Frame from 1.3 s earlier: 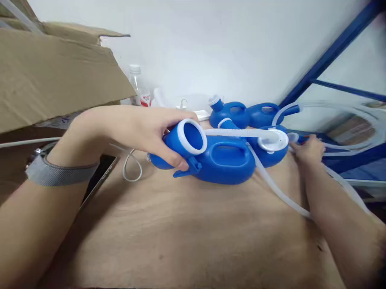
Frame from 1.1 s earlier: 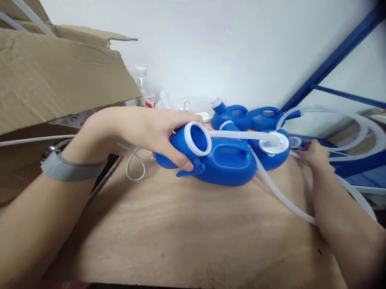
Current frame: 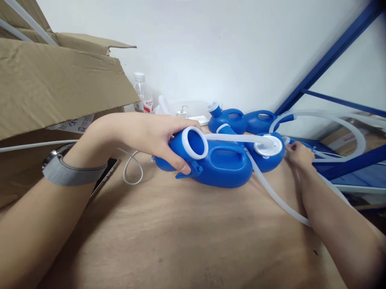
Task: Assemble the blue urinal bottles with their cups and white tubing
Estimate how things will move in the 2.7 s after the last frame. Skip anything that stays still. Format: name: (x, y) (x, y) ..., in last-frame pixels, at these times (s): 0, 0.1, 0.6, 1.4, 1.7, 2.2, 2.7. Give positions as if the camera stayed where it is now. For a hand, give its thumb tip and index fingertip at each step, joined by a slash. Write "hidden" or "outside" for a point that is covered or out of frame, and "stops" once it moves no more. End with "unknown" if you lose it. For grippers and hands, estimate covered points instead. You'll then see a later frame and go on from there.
looped white tubing: (360, 138) (372, 135) (359, 140) (348, 142) (357, 142) stops
right hand: (286, 148)/(288, 150) (284, 148)/(288, 151) (283, 150)/(285, 151) (281, 141)/(290, 138) (280, 143)/(280, 141) unknown

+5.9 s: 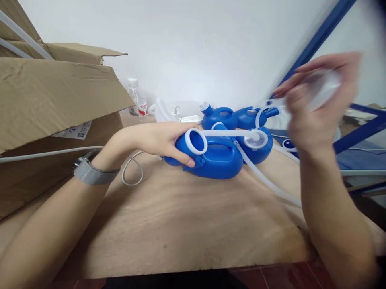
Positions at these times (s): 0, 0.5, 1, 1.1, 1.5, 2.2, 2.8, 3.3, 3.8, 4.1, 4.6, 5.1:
blue cup with white rim: (188, 147) (193, 163) (188, 177) (186, 175) (180, 173) (175, 172) (173, 174) (176, 177) (175, 180) (175, 181) stops
translucent cup lid: (317, 90) (217, 169) (197, 179) (198, 177) (194, 170) (192, 170) (182, 166) (184, 165) (176, 172) (176, 177) (172, 174) (176, 180)
white tubing with cap: (163, 111) (161, 126) (150, 125) (149, 124) (142, 128) (141, 129) (140, 128) (145, 128) (146, 128) (147, 128) stops
left hand: (198, 167)/(197, 147) (206, 183)/(200, 148) (198, 190)/(194, 150) (199, 190)/(192, 149) (197, 184)/(181, 159) (192, 181)/(189, 159) (188, 179)/(179, 174) (186, 182)/(180, 173) unknown
right hand: (288, 91)/(298, 68) (194, 189)/(208, 150) (195, 193)/(194, 157) (194, 194)/(203, 158) (193, 187)/(191, 163) (186, 195)/(185, 160) (198, 175)/(190, 169) (195, 176)/(186, 163) (196, 183)/(191, 182) (189, 186)/(185, 174) (197, 181)/(185, 176) (200, 182)/(190, 182)

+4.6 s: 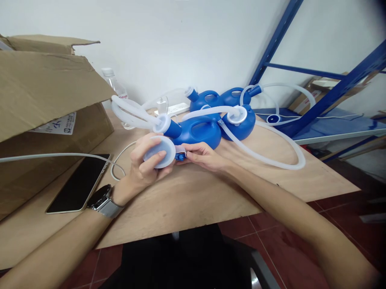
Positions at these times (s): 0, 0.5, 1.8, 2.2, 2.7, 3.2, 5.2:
blue urinal bottle: (201, 132) (201, 132) (201, 132) (201, 132) (201, 132) (201, 132) (193, 139)
blue cup with white rim: (162, 157) (164, 160) (162, 156) (161, 154) (160, 153) (161, 155) (144, 124)
translucent cup lid: (161, 152) (166, 157) (161, 151) (159, 149) (160, 148) (162, 151) (139, 96)
white tubing with cap: (131, 112) (132, 114) (132, 112) (132, 112) (133, 113) (133, 113) (119, 111)
left hand: (171, 162)/(166, 157) (176, 164)/(172, 166) (173, 159)/(167, 159) (171, 160)/(165, 159) (174, 158)/(165, 155) (172, 166)/(170, 158) (162, 141)/(132, 118)
right hand: (185, 155)/(174, 153) (188, 155)/(180, 159) (179, 160)/(180, 154) (176, 163)/(179, 155) (175, 164)/(176, 158) (181, 157)/(184, 148) (195, 129)/(193, 121)

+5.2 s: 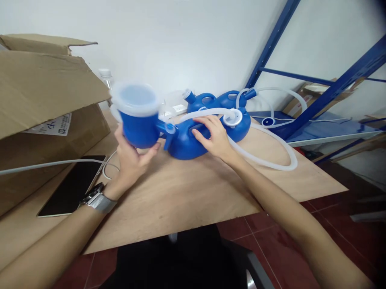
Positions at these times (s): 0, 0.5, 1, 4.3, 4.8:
blue urinal bottle: (190, 140) (189, 149) (201, 151) hidden hidden
blue cup with white rim: (141, 125) (109, 113) (174, 155) hidden hidden
translucent cup lid: (136, 98) (86, 95) (199, 160) hidden hidden
white tubing with cap: (116, 112) (135, 114) (139, 101) hidden hidden
left hand: (159, 143)/(129, 120) (135, 125)/(126, 117) (176, 163)/(167, 134) (166, 157)/(160, 147) (166, 154)/(163, 142)
right hand: (192, 131)/(190, 123) (188, 134)/(189, 128) (188, 134)/(182, 125) unknown

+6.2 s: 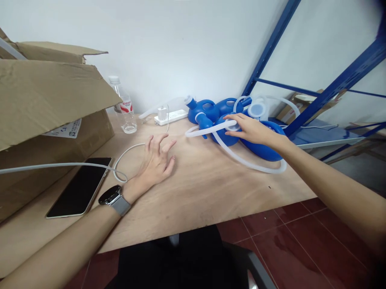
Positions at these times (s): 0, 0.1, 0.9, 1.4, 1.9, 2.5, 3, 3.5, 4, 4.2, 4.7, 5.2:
blue urinal bottle: (227, 132) (227, 129) (215, 124) (195, 123) (215, 129) (217, 156) (209, 172) (204, 168) (199, 167) (200, 168) (216, 161) (218, 160)
white tubing with cap: (239, 160) (238, 160) (229, 161) (219, 159) (220, 166) (154, 119) (141, 135) (141, 131) (137, 129) (137, 130) (136, 131) (154, 134)
blue cup with white rim: (203, 122) (203, 122) (186, 129) (178, 127) (186, 131) hidden hidden (192, 123) stops
left hand: (173, 156)/(176, 141) (173, 156)/(176, 140) (174, 158)/(179, 139) (174, 159)/(179, 137) (179, 158)/(173, 132) (176, 168)/(163, 138) unknown
right hand: (226, 132)/(223, 118) (228, 126)/(226, 113) (212, 110)/(218, 90) (188, 121)/(189, 98) (217, 98)/(227, 79) (163, 156)/(164, 108) (158, 163)/(143, 122) (174, 148)/(162, 137) (167, 151)/(152, 127) (170, 165)/(151, 124) (191, 157)/(173, 134) (189, 159)/(171, 137)

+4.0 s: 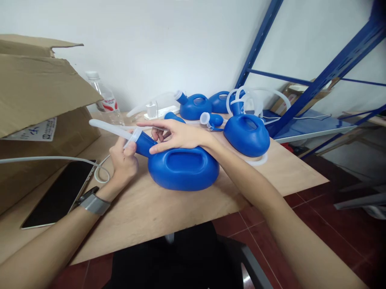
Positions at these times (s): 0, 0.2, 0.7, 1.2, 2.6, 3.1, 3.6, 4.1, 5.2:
blue urinal bottle: (183, 166) (184, 167) (194, 157) (194, 158) (188, 161) (188, 161) (185, 156) (175, 157) (180, 156)
white tubing with cap: (111, 128) (111, 130) (115, 131) (132, 133) (147, 156) stops
blue cup with white rim: (173, 119) (173, 119) (173, 119) (173, 119) (173, 119) (173, 119) (181, 120) (176, 123) (187, 115)
left hand: (132, 139)/(138, 134) (128, 136)/(137, 139) (131, 128)/(135, 137) (139, 141)/(138, 146) (155, 138)/(144, 149) (159, 136)/(147, 151) (151, 130)/(141, 139) (138, 128)/(128, 133) (178, 106)/(168, 101)
right hand: (151, 150)/(134, 125) (155, 165)/(132, 122) (178, 155)/(157, 132) (175, 158)/(156, 135) (167, 159)/(149, 144) (167, 158)/(149, 144) (189, 114)/(184, 113) (191, 129)/(186, 127) (194, 130)/(193, 108)

